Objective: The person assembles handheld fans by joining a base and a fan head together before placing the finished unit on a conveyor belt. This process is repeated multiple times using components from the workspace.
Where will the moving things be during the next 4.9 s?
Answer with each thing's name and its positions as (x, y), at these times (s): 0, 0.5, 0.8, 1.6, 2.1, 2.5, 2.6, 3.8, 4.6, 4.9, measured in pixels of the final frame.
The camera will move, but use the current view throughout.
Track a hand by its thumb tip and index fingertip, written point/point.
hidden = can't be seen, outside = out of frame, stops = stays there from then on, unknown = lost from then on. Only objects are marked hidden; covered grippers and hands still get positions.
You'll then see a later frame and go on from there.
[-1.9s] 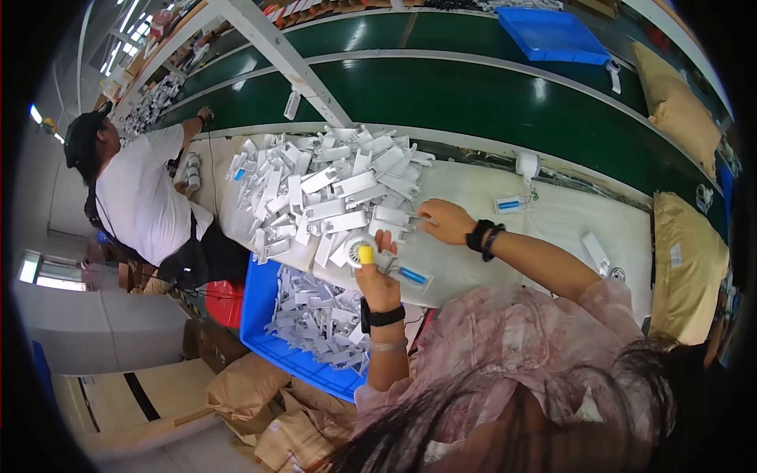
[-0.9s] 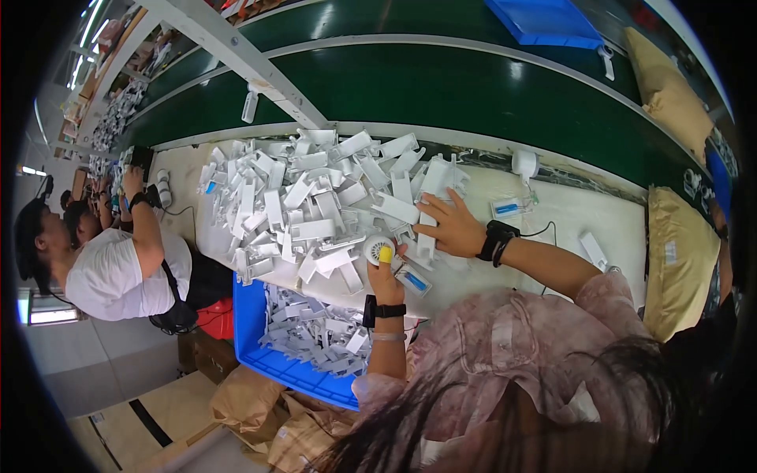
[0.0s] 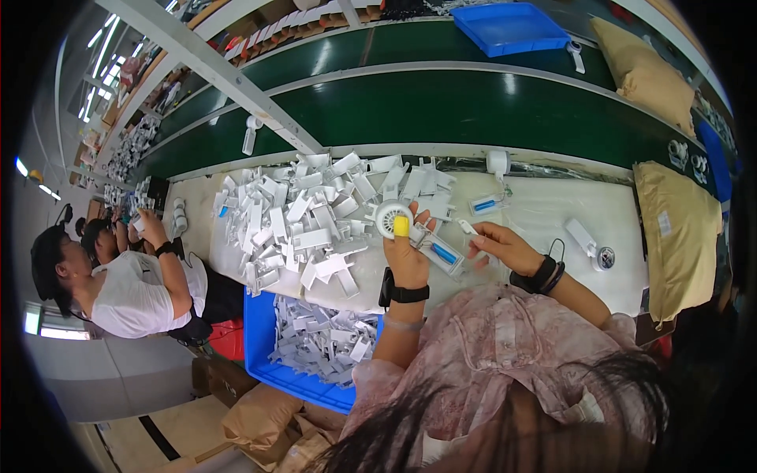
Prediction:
white handheld fan: (414, 234) (456, 216) (465, 214) (482, 207) (458, 160) (447, 105) (428, 102) (469, 90) stops
white plastic handle cover: (468, 229) (484, 228) (492, 229) (504, 232) (471, 190) hidden hidden (457, 99) stops
white handheld fan with blue battery: (487, 202) (487, 202) (487, 202) (487, 202) (487, 202) (487, 202) (487, 202) (493, 219) (511, 226) (515, 229)
left hand: (397, 218)/(399, 206) (434, 206)/(429, 194) (440, 207)/(429, 193) (458, 215)/(442, 191) (441, 177)/(431, 149) (427, 126)/(421, 101) (420, 121)/(408, 104) (494, 234)/(490, 213) (503, 245)/(508, 222) (505, 248)/(511, 226)
right hand: (478, 236)/(464, 237) (460, 249)/(464, 219) (459, 254)/(466, 218) (480, 241)/(467, 246) (503, 227)/(492, 234) (515, 219)/(511, 221) (513, 212)/(509, 209) (520, 248)/(513, 251) (525, 239)/(527, 232) (524, 240)/(528, 233)

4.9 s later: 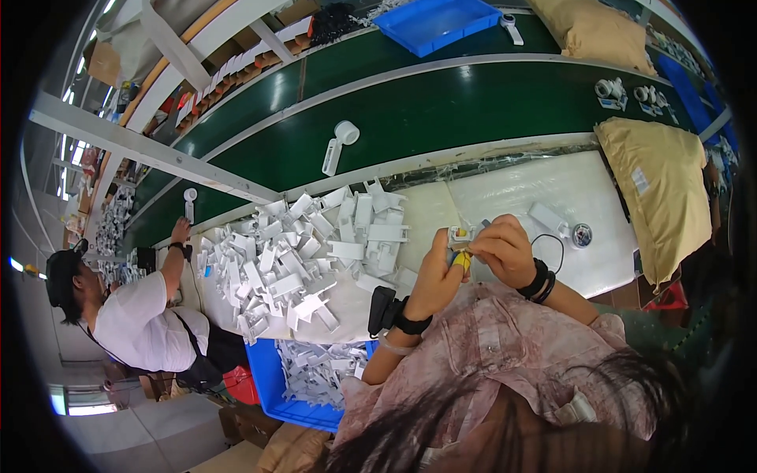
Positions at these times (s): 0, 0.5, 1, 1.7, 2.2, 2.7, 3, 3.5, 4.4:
white handheld fan with blue battery: (460, 242) (461, 243) (463, 243) (465, 247) (467, 247) (460, 245) (462, 249) (458, 254) (454, 260)
left hand: (458, 261)/(459, 237) (459, 262)/(459, 239) (461, 261)/(467, 244) (460, 264)/(467, 244) (467, 258)/(470, 245) (457, 252)/(464, 246) (452, 249)/(460, 236) (444, 253)/(457, 242) (436, 249)/(458, 246)
right hand: (474, 249)/(474, 244) (475, 253)/(474, 245) (476, 255)/(479, 248) (476, 256)/(478, 248) (478, 257)/(480, 248) (474, 258)/(475, 247) (469, 259)/(468, 233) (452, 259)/(449, 230) (453, 250)/(444, 248)

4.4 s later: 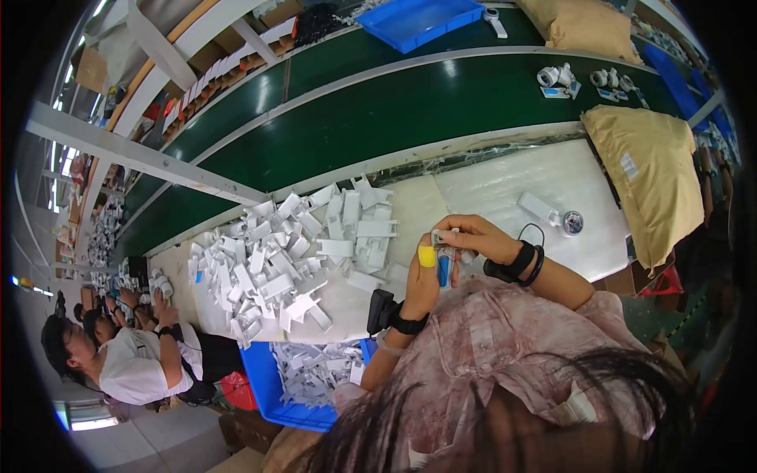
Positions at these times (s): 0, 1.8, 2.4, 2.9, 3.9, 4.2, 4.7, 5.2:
white handheld fan with blue battery: (445, 252) (451, 235) (446, 258) (409, 233) (392, 244) (352, 258) (342, 270) (362, 254)
left hand: (426, 241)/(449, 237) (452, 255)/(454, 244) (444, 234)/(450, 220) (396, 218)/(397, 204) (378, 231)/(378, 215) (333, 246)/(331, 230) (320, 262)/(318, 248) (343, 244)/(336, 233)
right hand: (443, 241)/(434, 240) (438, 220)/(455, 182) (412, 219)/(436, 201) (449, 229)/(433, 227) (423, 271)/(419, 229) (422, 271)/(417, 258) (428, 279)/(425, 278) (411, 269)/(410, 246)

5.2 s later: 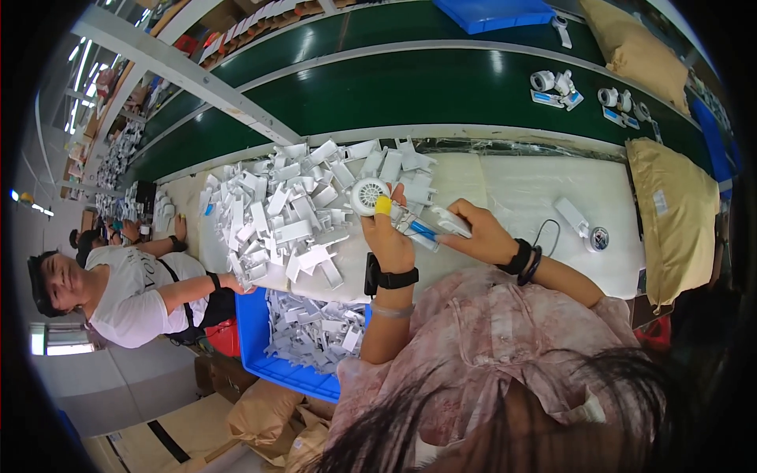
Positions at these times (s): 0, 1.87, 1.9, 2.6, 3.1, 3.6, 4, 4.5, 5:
white handheld fan with blue battery: (396, 214) (420, 212) (419, 211) (427, 205) (430, 191) (430, 193) (434, 195) (441, 190) (441, 191)
white plastic handle cover: (453, 221) (484, 233) (485, 233) (483, 205) (458, 207) (459, 205) (460, 209) (463, 211) (468, 216)
left hand: (380, 199)/(373, 187) (401, 196)/(393, 181) (401, 197)/(394, 181) (414, 190)/(403, 172) (423, 190)/(407, 175) (423, 193)/(409, 173) (425, 196)/(410, 174) (439, 201)/(423, 171) (437, 199)/(419, 169)
right hand: (444, 242)/(448, 218) (486, 242)/(490, 225) (485, 242)/(489, 226) (476, 218)/(471, 206) (442, 228)/(444, 195) (438, 228)/(442, 190) (439, 230)/(439, 199) (440, 231)/(444, 189) (464, 228)/(452, 229)

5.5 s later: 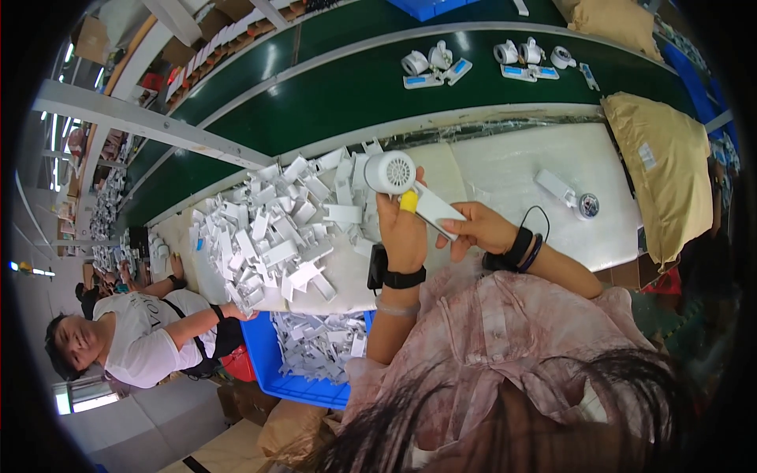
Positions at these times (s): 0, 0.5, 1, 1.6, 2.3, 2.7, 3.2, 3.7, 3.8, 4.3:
white handheld fan with blue battery: (407, 188) (355, 122) (337, 96) (310, 97) stops
white plastic handle cover: (439, 210) (373, 147) (331, 108) (304, 111) stops
white fan with open handle: (420, 72) (420, 72) (420, 72) (390, 99) (437, 190) (452, 207) (458, 208) (467, 207) stops
left hand: (414, 193)/(398, 170) (364, 140)/(350, 129) (324, 113)/(312, 101) (399, 136)/(373, 104) (444, 196)/(439, 181) (445, 198)/(451, 185) (456, 219)/(460, 194) (466, 228)/(467, 198) (466, 229)/(466, 198) (472, 224)/(467, 196)
right hand: (445, 219)/(437, 226) (469, 195)/(465, 197) (428, 88)/(421, 82) (408, 107)/(411, 100) (477, 196)/(467, 187) (479, 191)/(480, 179) (479, 215)/(479, 207) (482, 217)/(481, 211) (482, 217)/(481, 211) (483, 215)/(483, 205)

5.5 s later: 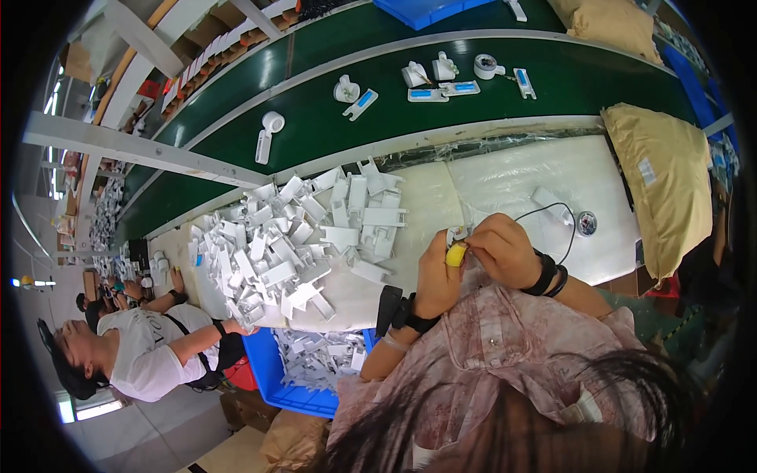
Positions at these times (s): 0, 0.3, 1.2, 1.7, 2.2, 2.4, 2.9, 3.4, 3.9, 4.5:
white fan with open handle: (458, 239) (462, 230) (441, 235) (289, 144) (251, 154) (251, 154) (251, 154) (251, 154) hidden hidden
white fan with open handle: (355, 98) (355, 98) (355, 98) (355, 98) (313, 87) (308, 76) (437, 220) (435, 215) (445, 224) (461, 222)
left hand: (460, 247)/(460, 234) (463, 243)/(463, 226) (432, 231)/(441, 224) (303, 146)/(285, 138) (331, 128)/(320, 122) (330, 122)/(324, 118) (419, 226)/(428, 210) (427, 200)/(434, 192) (443, 219)/(448, 201) (456, 241)/(461, 208)
right hand: (474, 248)/(471, 241) (471, 247)/(469, 238) (453, 242)/(450, 231) (453, 220)/(449, 212) (448, 221)/(446, 216) (448, 224)/(446, 220) (455, 211)/(439, 198) (469, 209)/(464, 201) (478, 228)/(477, 218) (478, 233)/(478, 226)

